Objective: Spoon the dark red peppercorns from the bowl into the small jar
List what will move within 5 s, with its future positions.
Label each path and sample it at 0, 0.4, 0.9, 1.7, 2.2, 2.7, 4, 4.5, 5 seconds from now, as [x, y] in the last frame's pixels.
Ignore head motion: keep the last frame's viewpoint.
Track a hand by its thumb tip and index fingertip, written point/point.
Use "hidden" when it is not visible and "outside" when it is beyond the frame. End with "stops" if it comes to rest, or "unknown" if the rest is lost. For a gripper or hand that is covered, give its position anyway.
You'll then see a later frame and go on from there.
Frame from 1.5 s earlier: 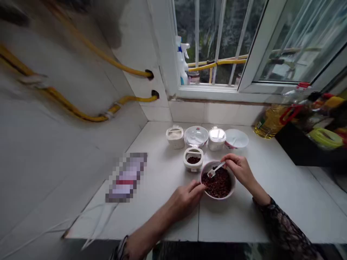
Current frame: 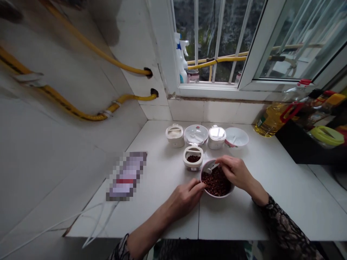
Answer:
small white plastic spoon: [214, 168] [215, 171] [216, 173] [207, 152] [218, 162] [216, 168] [213, 156] [214, 169] [215, 169]
right hand: [222, 163]/[215, 165] [225, 163]/[218, 165] [225, 165]/[218, 167] [223, 153]/[217, 151] [230, 156]/[224, 159] [226, 159]/[221, 162] [229, 155]/[221, 155] [223, 164]/[217, 166] [226, 160]/[221, 163]

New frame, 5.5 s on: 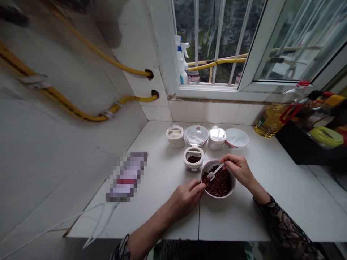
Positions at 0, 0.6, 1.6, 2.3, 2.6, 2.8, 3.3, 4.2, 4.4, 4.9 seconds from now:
small white plastic spoon: [215, 171] [214, 165] [214, 169] [216, 171] [216, 171] [214, 163] [205, 156] [217, 170] stops
right hand: [225, 163]/[220, 165] [226, 158]/[222, 159] [221, 165]/[215, 168] [226, 162]/[221, 165] [227, 162]/[222, 164] [225, 157]/[221, 158] [221, 159]/[211, 157] [227, 162]/[220, 165] stops

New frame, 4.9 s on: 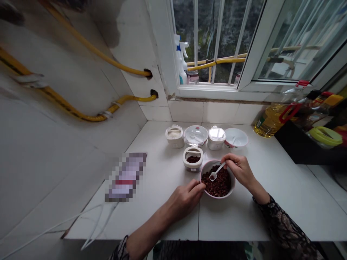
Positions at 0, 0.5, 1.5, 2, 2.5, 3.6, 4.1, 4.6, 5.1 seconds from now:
small white plastic spoon: [217, 171] [218, 170] [216, 165] [216, 168] [216, 170] [202, 157] [217, 165] [217, 169] [216, 174]
right hand: [228, 161]/[222, 164] [228, 161]/[222, 164] [226, 161]/[220, 163] [227, 160]/[221, 163] [227, 161]/[221, 164] [217, 161]/[207, 159] [226, 161]/[219, 163] [228, 160]/[222, 163] [225, 165]/[220, 167]

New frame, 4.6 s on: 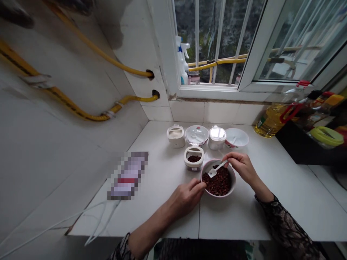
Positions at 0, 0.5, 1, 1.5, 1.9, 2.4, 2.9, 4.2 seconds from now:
small white plastic spoon: [217, 168] [216, 173] [218, 170] [209, 152] [213, 159] [214, 170] [216, 171] [216, 164]
right hand: [228, 160]/[223, 162] [226, 164]/[220, 167] [228, 161]/[223, 163] [223, 151]/[217, 150] [228, 157]/[220, 157] [225, 163]/[218, 166] [226, 162]/[220, 165] [228, 158]/[221, 160]

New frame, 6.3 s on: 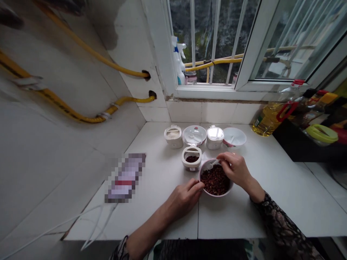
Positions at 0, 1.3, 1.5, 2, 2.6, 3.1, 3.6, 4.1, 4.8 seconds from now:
small white plastic spoon: [214, 163] [214, 170] [213, 165] [200, 158] [212, 169] [213, 170] [214, 169] [201, 155] [211, 169]
right hand: [222, 160]/[216, 162] [223, 161]/[218, 163] [224, 157]/[219, 158] [215, 161]/[206, 159] [221, 161]/[215, 165] [223, 162]/[216, 165] [223, 159]/[220, 161] [214, 155]/[206, 154] [218, 162]/[214, 166]

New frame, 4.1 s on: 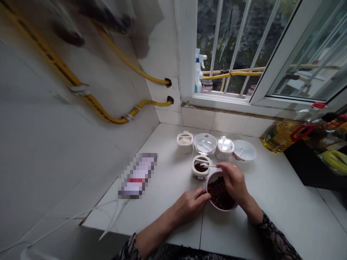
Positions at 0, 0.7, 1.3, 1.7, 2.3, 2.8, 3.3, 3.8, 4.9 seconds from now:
small white plastic spoon: [210, 166] [218, 181] [220, 181] [220, 181] [220, 183] [215, 161] [224, 177] [220, 180] [211, 165]
right hand: [223, 168]/[216, 165] [226, 175]/[221, 178] [231, 173]/[225, 175] [231, 174]/[224, 176] [231, 174]/[225, 176] [229, 164]/[223, 161] [234, 171]/[228, 174] [231, 172]/[225, 174] [224, 168]/[216, 166]

